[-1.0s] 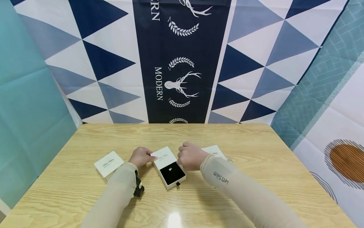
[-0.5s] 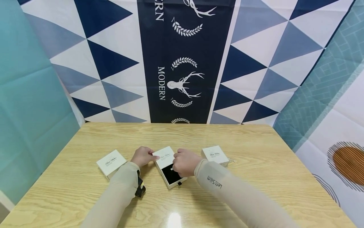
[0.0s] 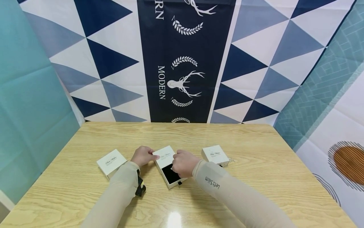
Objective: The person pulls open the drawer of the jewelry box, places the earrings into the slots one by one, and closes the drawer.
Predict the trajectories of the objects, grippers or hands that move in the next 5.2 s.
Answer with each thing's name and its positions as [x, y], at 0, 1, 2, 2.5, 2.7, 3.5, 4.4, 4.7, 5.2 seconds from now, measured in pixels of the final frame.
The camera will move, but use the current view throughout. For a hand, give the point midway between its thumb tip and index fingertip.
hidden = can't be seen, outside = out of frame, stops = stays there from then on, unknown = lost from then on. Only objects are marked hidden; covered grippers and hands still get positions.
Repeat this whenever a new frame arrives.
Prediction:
right hand: [186, 171] [185, 173] [183, 174] [184, 175] [183, 176] [175, 176] [187, 186] [185, 184] [183, 181]

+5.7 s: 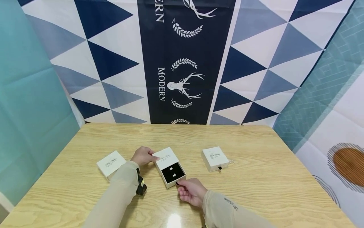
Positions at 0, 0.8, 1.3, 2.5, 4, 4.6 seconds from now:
white jewelry box with sliding drawer: [169, 167] [169, 166] [169, 166] [166, 161] stops
left hand: [162, 158] [162, 159] [162, 158] [162, 159] [162, 158] [170, 140]
right hand: [183, 183] [182, 184] [182, 182] [178, 173] [186, 171] [222, 171]

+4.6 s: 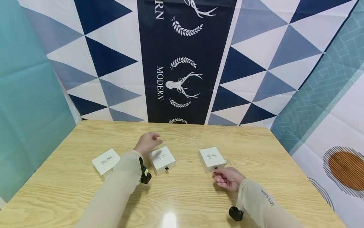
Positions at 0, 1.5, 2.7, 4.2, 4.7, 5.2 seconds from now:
left hand: [167, 140] [210, 153] [209, 153] [209, 154] stops
right hand: [219, 172] [222, 170] [224, 173] stops

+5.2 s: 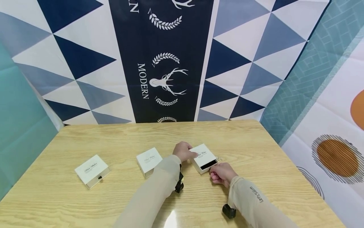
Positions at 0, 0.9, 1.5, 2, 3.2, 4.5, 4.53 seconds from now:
left hand: [201, 153] [197, 152] [201, 150] [206, 158] [202, 158] stops
right hand: [217, 172] [217, 172] [217, 173] [217, 172] [217, 174] [222, 178] [222, 179]

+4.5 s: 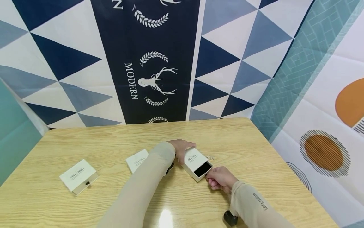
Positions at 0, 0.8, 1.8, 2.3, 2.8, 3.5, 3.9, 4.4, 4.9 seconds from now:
left hand: [194, 158] [195, 157] [194, 158] [191, 157] [189, 152] [191, 143] [189, 150] [187, 153] [186, 152]
right hand: [213, 178] [216, 181] [216, 183] [216, 185] [214, 186] [223, 186] [228, 166] [220, 159] [215, 158]

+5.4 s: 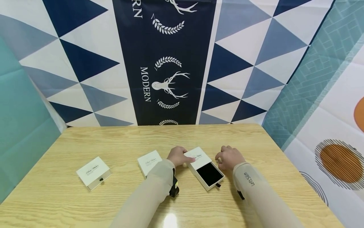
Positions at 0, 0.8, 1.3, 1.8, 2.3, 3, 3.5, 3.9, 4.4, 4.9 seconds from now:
small silver earring: hidden [217, 161] [217, 157] [217, 153] [216, 149] [206, 165] stops
right hand: [224, 162] [224, 163] [224, 159] [223, 153] [223, 150] [214, 166] [214, 168] stops

